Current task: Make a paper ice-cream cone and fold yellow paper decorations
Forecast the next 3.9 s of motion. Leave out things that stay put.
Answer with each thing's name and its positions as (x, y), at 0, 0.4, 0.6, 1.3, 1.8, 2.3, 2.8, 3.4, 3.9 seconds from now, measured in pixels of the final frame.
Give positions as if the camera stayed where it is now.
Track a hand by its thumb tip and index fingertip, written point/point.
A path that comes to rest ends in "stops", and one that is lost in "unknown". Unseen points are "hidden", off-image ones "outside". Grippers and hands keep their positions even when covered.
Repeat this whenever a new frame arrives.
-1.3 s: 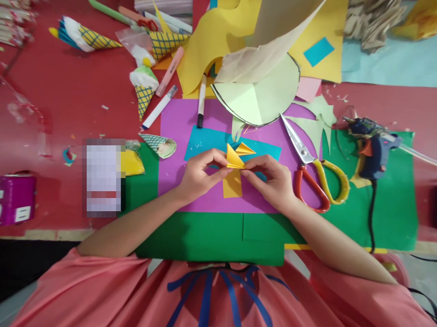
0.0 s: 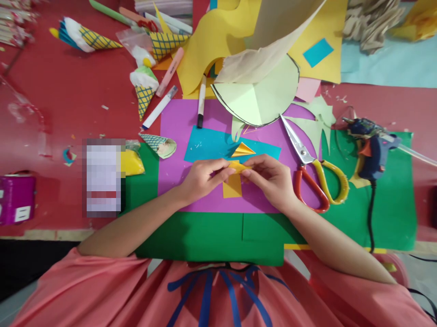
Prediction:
small folded yellow paper: (237, 167) (235, 168) (235, 169) (236, 176) (237, 181) (236, 168) (236, 164) (238, 177) (235, 172)
left hand: (235, 170)/(226, 179) (232, 166)/(223, 177) (233, 168)/(222, 178) (234, 175)/(220, 186) (235, 179)/(226, 187) (233, 168)/(223, 182) (228, 161)/(219, 174) (233, 172)/(224, 181) (233, 172)/(232, 173)
right hand: (241, 171)/(243, 166) (240, 172)/(241, 183) (240, 172)/(241, 183) (234, 182)/(239, 190) (232, 187)/(237, 193) (240, 175)/(235, 182) (241, 174)/(243, 179) (238, 177)/(241, 181) (234, 181)/(234, 180)

